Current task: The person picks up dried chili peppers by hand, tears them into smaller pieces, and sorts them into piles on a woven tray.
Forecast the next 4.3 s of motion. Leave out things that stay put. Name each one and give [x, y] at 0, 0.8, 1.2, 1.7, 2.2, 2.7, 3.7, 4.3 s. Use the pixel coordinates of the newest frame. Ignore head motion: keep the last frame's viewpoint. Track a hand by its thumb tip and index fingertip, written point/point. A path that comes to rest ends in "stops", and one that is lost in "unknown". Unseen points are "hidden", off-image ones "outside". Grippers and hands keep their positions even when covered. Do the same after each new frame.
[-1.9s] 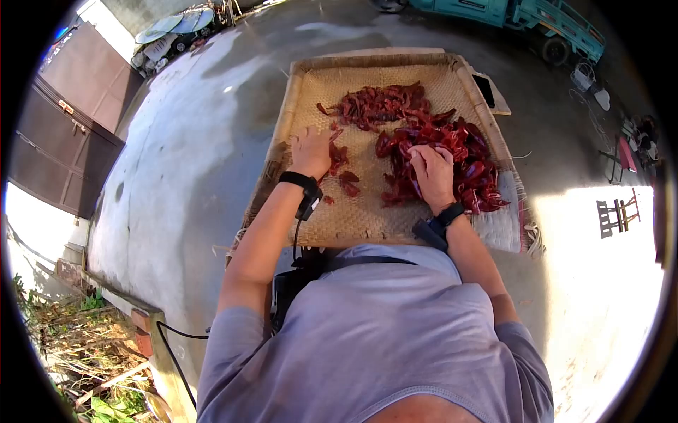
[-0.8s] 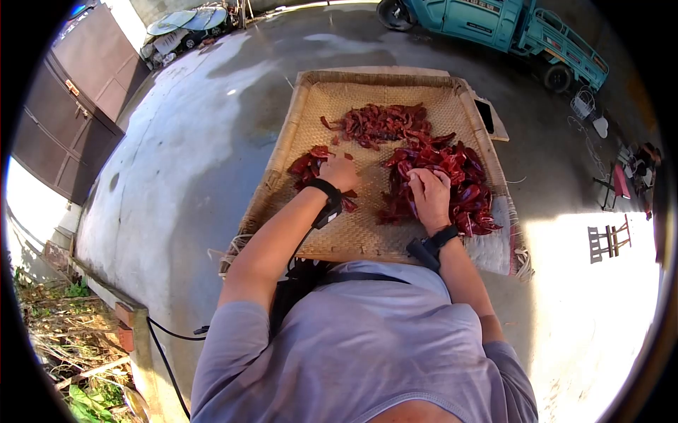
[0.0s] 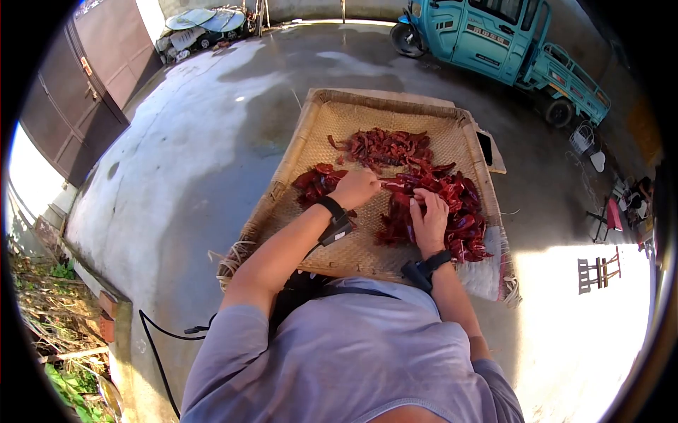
long dark red dried chili: [393, 185] [338, 166] [354, 168] stops
broad dark red dried chili: hidden hidden hidden hidden [387, 210] [358, 223] [358, 223] hidden
left hand: [379, 185]/[372, 193] [336, 180]/[334, 175] [397, 222]/[396, 211] [366, 202]/[365, 184] [383, 222]/[386, 212] [351, 202]/[353, 188] [383, 234]/[388, 224] [364, 217]/[366, 208]
right hand: [412, 201]/[417, 190] [408, 204]/[410, 195] [402, 204]/[399, 194] [432, 193]/[428, 186] [422, 196]/[417, 192] [409, 202]/[408, 201] stops

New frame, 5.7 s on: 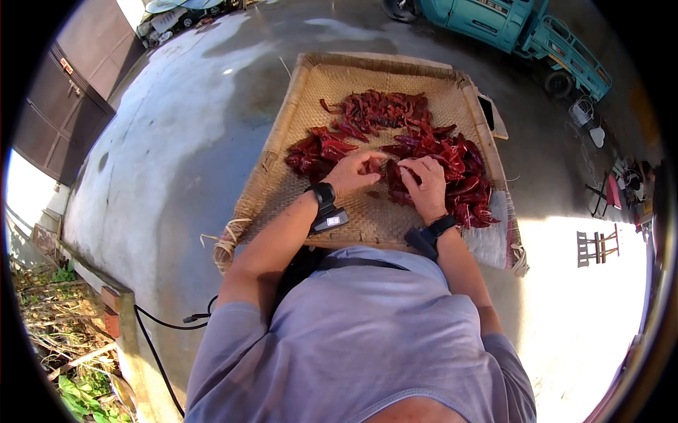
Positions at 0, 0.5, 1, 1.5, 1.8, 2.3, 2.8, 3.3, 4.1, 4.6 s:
left hand: [379, 176]/[383, 157] [350, 151]/[346, 145] [371, 170]/[376, 160] [375, 176]/[381, 168] [360, 160]/[362, 155] [373, 170]/[378, 160] [383, 169]/[381, 165] [349, 144]/[332, 126] [342, 146]/[336, 133] [346, 152]/[346, 137]
right hand: [402, 172]/[402, 167] [401, 176]/[404, 168] [400, 178]/[403, 176] [400, 176]/[400, 171] [402, 176]/[404, 172] [404, 171]/[407, 161] [393, 177]/[393, 161] [443, 182]/[443, 170] [403, 148]/[401, 130] [399, 155]/[404, 149]

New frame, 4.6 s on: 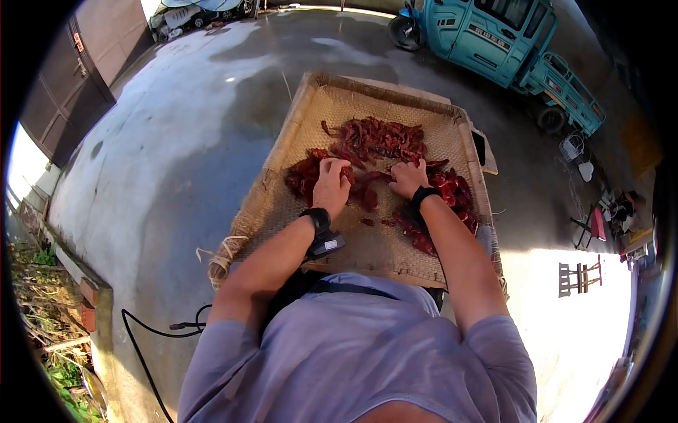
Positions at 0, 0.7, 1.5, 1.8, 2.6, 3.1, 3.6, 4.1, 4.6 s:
glossy red dried chili: hidden [349, 175] [349, 164] [328, 152] [315, 163] [315, 163] [315, 163] hidden hidden
glossy red dried chili: hidden hidden [403, 150] [370, 167] [375, 172] [332, 168] [327, 167] hidden hidden
left hand: [344, 178]/[345, 164] [345, 180]/[353, 174] [355, 173]/[345, 167] [339, 165]/[314, 151] [365, 187]/[361, 178] [332, 158]/[336, 175] [373, 186]/[370, 184] [338, 164]/[307, 150] [351, 179]/[339, 154]
right hand: [392, 185]/[398, 179] [396, 186]/[394, 178] [399, 153]/[397, 157] [381, 162]/[380, 160] [375, 172]/[374, 170] [419, 188]/[423, 188] [378, 168]/[375, 171] [389, 177]/[389, 168] [385, 161]/[389, 153]

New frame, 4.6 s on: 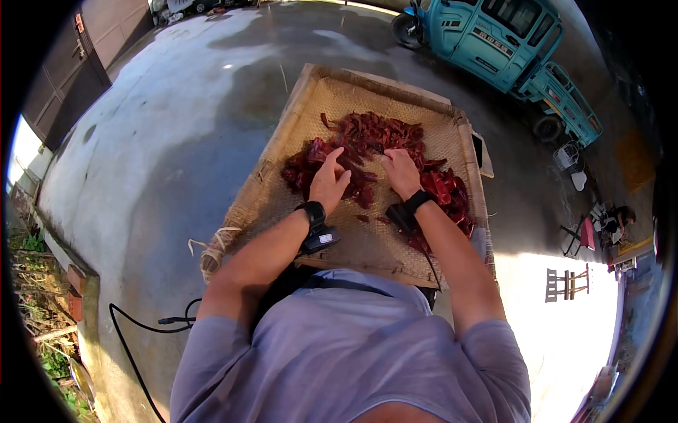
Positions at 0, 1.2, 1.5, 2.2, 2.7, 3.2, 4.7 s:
plump red dried chili: hidden hidden hidden [416, 163] [398, 161] [372, 180] hidden
left hand: [350, 174]/[340, 148] [330, 165]/[327, 142] [351, 169]/[344, 153] [330, 161]/[323, 130] [356, 176]/[354, 158] [346, 172]/[338, 167] [351, 173]/[354, 157]
right hand: [385, 157]/[389, 149] [402, 171]/[404, 158] [379, 157]/[380, 141] [415, 172]/[419, 162] [399, 167]/[398, 155] [369, 187]/[368, 177] [389, 160]/[389, 160]

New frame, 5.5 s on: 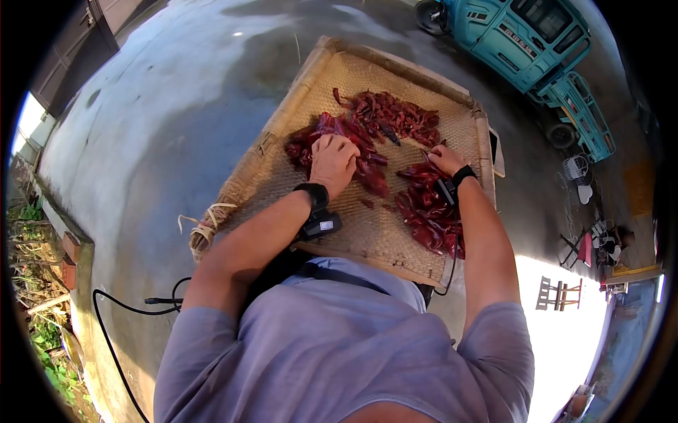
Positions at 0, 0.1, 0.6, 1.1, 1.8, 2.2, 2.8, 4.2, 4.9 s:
left hand: [352, 157]/[356, 153] [351, 156]/[356, 154] [355, 156]/[359, 153] [378, 168]/[370, 146] [362, 151]/[360, 124] [375, 171]/[375, 147] [377, 173]/[381, 152] [362, 157]/[373, 139] [360, 154]/[377, 131]
right hand: [429, 158]/[436, 153] [424, 161]/[432, 156] [417, 162]/[423, 162] [405, 140]/[405, 143] [422, 154]/[418, 157] [390, 150]/[385, 149] [388, 160]/[384, 150] [392, 161]/[398, 146] [395, 163]/[392, 158]

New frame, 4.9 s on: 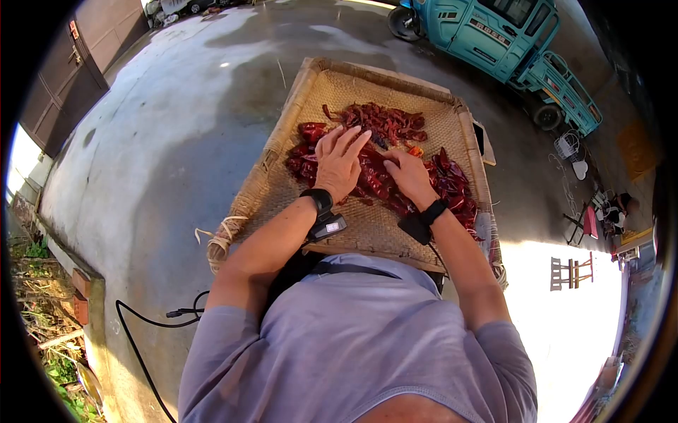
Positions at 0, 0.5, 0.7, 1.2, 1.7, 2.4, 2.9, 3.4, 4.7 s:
wide crimson dried chili: hidden hidden hidden hidden hidden [386, 181] [372, 164] [343, 144] hidden
left hand: [355, 158]/[367, 135] [353, 168]/[357, 167] [357, 165]/[359, 158] [352, 157]/[341, 129] [362, 166]/[365, 144] [346, 158]/[338, 137] [375, 172]/[370, 151] [343, 154]/[336, 130] [347, 152]/[344, 133]
right hand: [387, 162]/[384, 158] [397, 166]/[387, 165] [401, 159]/[401, 155] [403, 168]/[398, 163] [400, 165]/[397, 154] [396, 184]/[386, 176] [387, 150]/[386, 154] [419, 195]/[422, 177] [382, 184]/[378, 183]

